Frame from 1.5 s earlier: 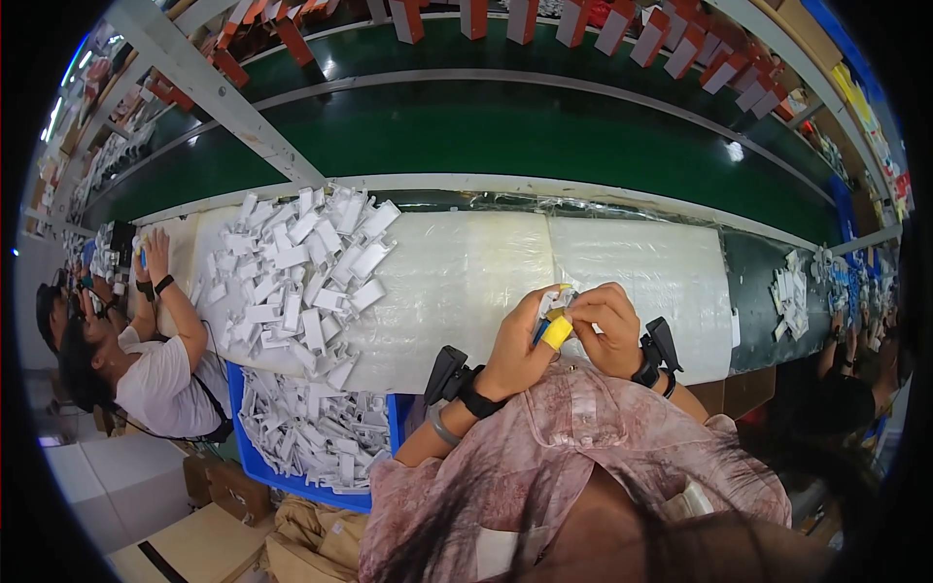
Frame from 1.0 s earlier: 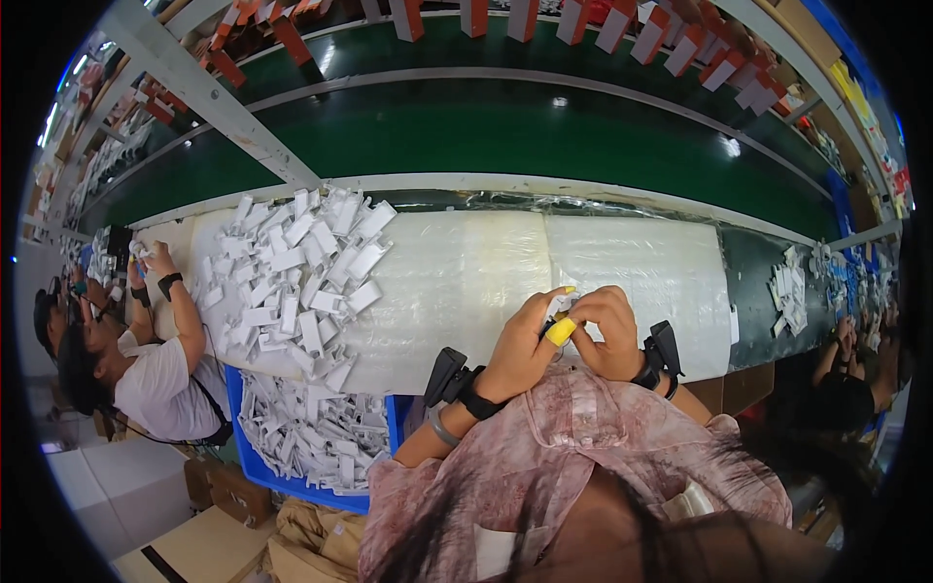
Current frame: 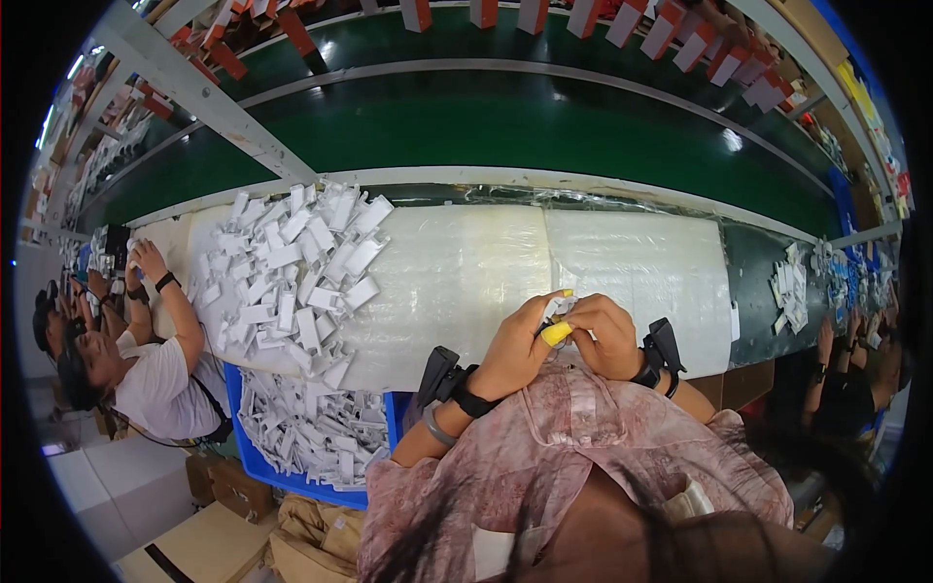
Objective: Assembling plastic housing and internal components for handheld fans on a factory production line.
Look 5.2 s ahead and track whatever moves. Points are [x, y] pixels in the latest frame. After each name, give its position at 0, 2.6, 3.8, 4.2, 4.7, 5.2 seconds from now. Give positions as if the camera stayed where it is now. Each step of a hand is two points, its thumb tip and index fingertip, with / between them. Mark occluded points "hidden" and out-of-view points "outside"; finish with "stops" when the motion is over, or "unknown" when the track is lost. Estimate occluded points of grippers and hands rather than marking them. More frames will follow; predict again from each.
white handheld fan with blue battery: [561, 310] [574, 300] [529, 310] [512, 295] [501, 292] [498, 286]
left hand: [558, 330]/[563, 295] [542, 314]/[555, 305] [523, 272]/[532, 263] [498, 259]/[511, 250] [487, 266]/[486, 248] [483, 261]/[479, 250]
right hand: [571, 324]/[571, 319] [611, 314]/[598, 248] [526, 250]/[523, 264] [564, 258]/[546, 271] [550, 290]/[522, 285] [507, 347]/[516, 290]

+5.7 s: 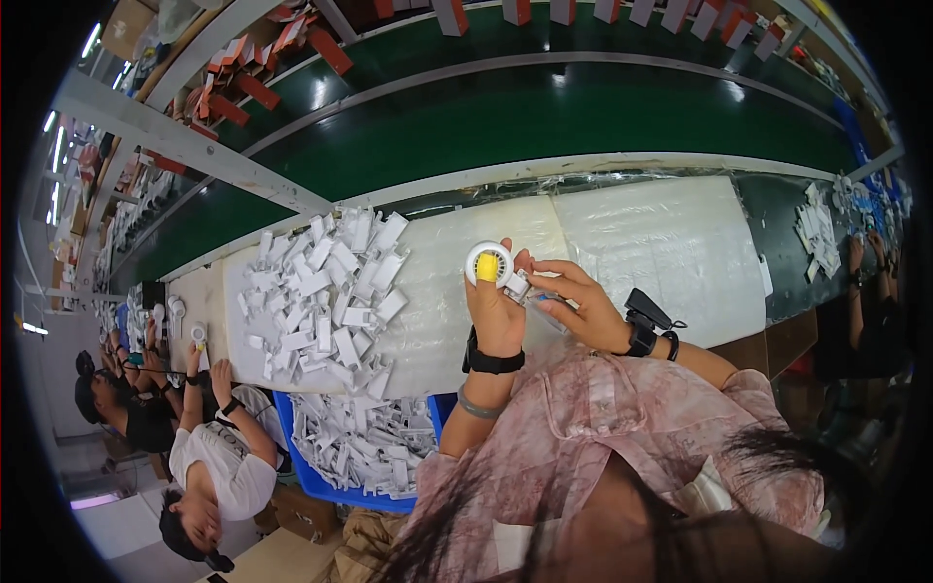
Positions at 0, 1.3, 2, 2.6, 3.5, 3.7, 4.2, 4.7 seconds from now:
white handheld fan with blue battery: [513, 284] [521, 283] [522, 286] [523, 286] [509, 285] [514, 288] [503, 291] [477, 319]
left hand: [486, 261]/[488, 248] [493, 260]/[490, 247] [495, 260]/[491, 250] [497, 262]/[491, 249] [476, 263]/[476, 253] [484, 263]/[482, 254] [472, 271]/[469, 259] [436, 300]/[449, 281]
right hand: [548, 306]/[530, 281] [547, 298]/[538, 276] [540, 309]/[537, 277] [545, 305]/[536, 276] [549, 313]/[540, 294] [547, 313]/[540, 293] [559, 303]/[551, 289] [534, 289]/[521, 278]

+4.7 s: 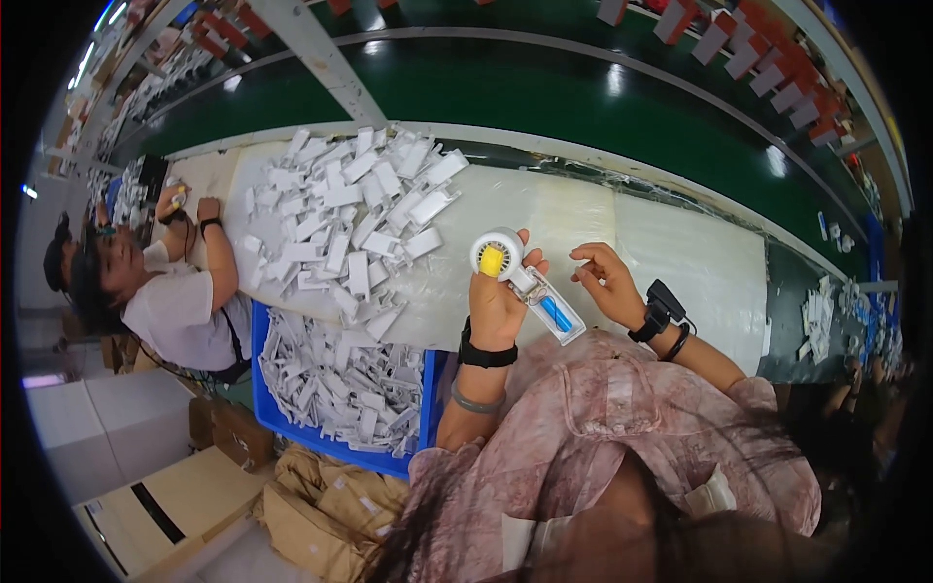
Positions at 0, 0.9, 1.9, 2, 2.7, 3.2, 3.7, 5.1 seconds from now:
white handheld fan with blue battery: [525, 283] [367, 349] [511, 284] [569, 287] [632, 316] [537, 294] [509, 297] [567, 94]
white plastic handle cover: hidden hidden [513, 261] [535, 267] [579, 298] [557, 305] [542, 309] [577, 118]
left hand: [491, 251]/[506, 236] [429, 322]/[434, 311] [449, 278]/[458, 265] [450, 271]/[459, 259] [480, 247]/[471, 238] [491, 250]/[469, 238] [515, 259]/[477, 227] [497, 129]/[485, 120]
right hand: [582, 272]/[574, 257] [495, 334]/[470, 314] [527, 282]/[520, 265] [524, 285]/[520, 269] [555, 311]/[557, 283] [548, 314]/[543, 273] [551, 302]/[549, 266] [604, 287]/[597, 295]

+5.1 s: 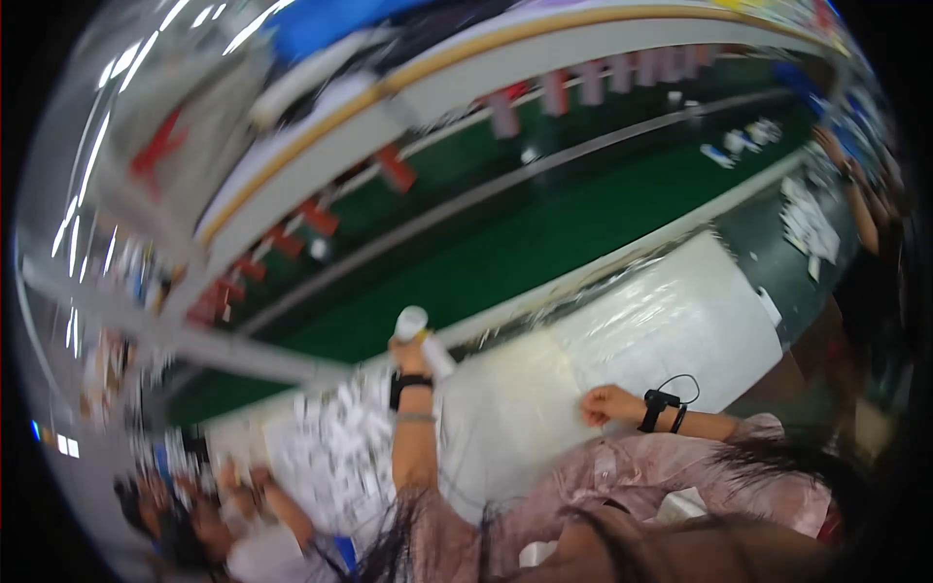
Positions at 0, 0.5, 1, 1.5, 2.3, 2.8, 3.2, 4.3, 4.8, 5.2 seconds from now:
white handheld fan with blue battery: [421, 335] [379, 311] [378, 322] [354, 337] stops
white plastic handle cover: [437, 357] [384, 325] [384, 338] [355, 356] stops
white handheld fan with blue battery: [725, 150] [725, 150] [725, 150] [725, 150] [725, 150] [725, 150] [725, 150] [725, 150] [660, 153] [614, 243]
left hand: [423, 332]/[411, 327] [381, 337]/[367, 318] [410, 348]/[394, 338] [448, 367]/[433, 357] [446, 363]/[428, 352] [451, 371]/[433, 359] [450, 372]/[437, 362] [462, 404]/[443, 398] [463, 396]/[449, 383] [486, 387]/[467, 374]
right hand: [585, 403]/[584, 412] [576, 400]/[584, 415] [576, 397]/[576, 410] [574, 394]/[573, 400] [569, 387]/[569, 397] [569, 389]/[570, 397] [569, 388]/[571, 397] [686, 194]/[678, 175] [677, 184]/[679, 184] [639, 240]/[635, 255]

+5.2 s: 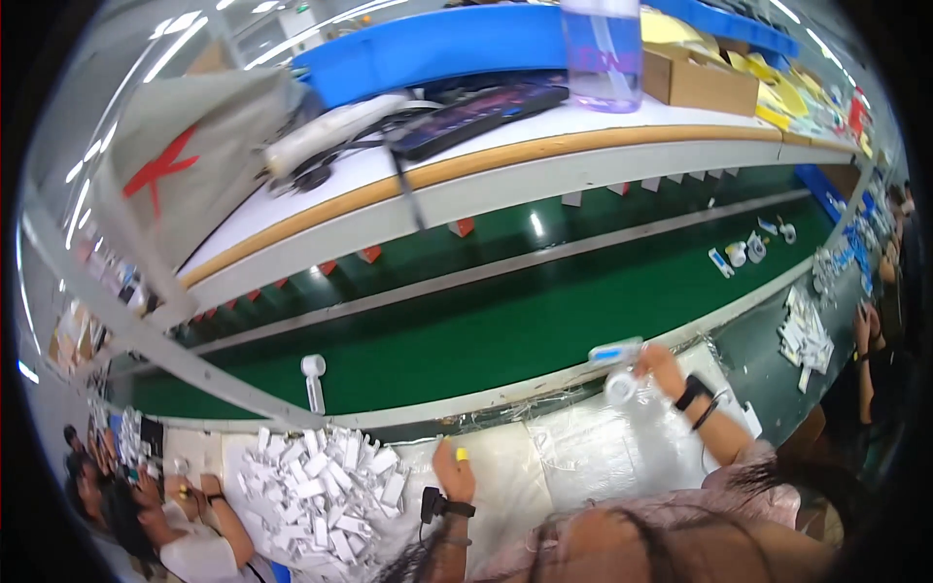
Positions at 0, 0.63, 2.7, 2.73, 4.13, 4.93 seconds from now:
white handheld fan with blue battery: [618, 367] [547, 531] [528, 542] [529, 542] [523, 543] [518, 525]
left hand: [464, 456]/[449, 440] [546, 514]/[548, 488] [537, 534]/[544, 506] [537, 534]/[544, 506] [538, 522]/[545, 514] [519, 515]/[523, 506]
right hand: [646, 349]/[639, 363] [560, 509]/[548, 512] [560, 521]/[555, 520] [561, 520]/[556, 520] [556, 519]/[552, 517] [539, 520]/[536, 514]

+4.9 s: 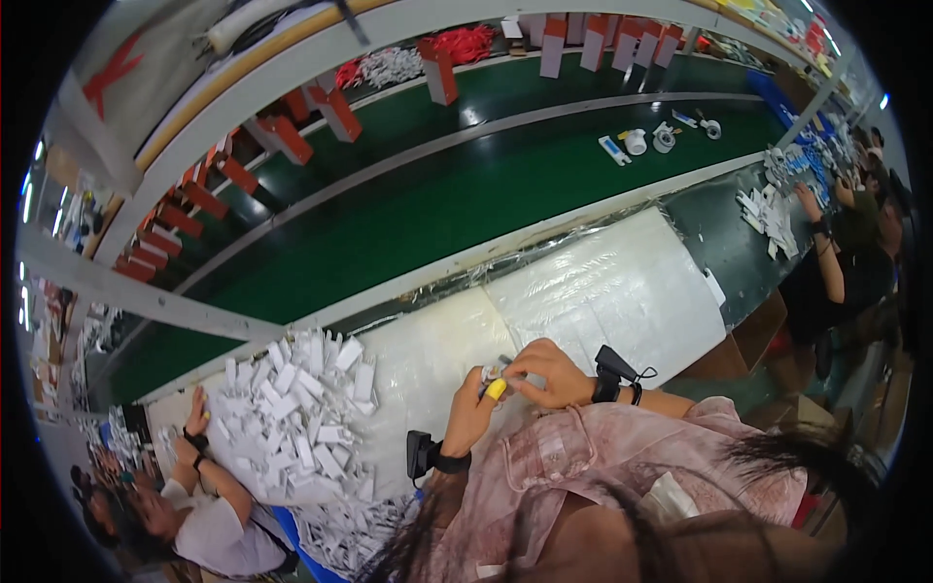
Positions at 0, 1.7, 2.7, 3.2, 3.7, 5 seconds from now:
white handheld fan with blue battery: [496, 379] [304, 325] [284, 302] stops
white handheld fan with blue battery: [625, 146] [594, 150] [515, 258] [507, 364] [536, 428] [487, 433]
left hand: [495, 384]/[497, 375] [304, 345]/[297, 340] [504, 343]/[490, 300] [490, 370]/[482, 345] [485, 363]/[496, 355] [511, 398]/[514, 362]
right hand: [517, 384]/[512, 377] [614, 160]/[612, 141] [505, 321]/[509, 329] [512, 370]/[513, 369] [518, 366]/[512, 355] [533, 386]/[528, 383]

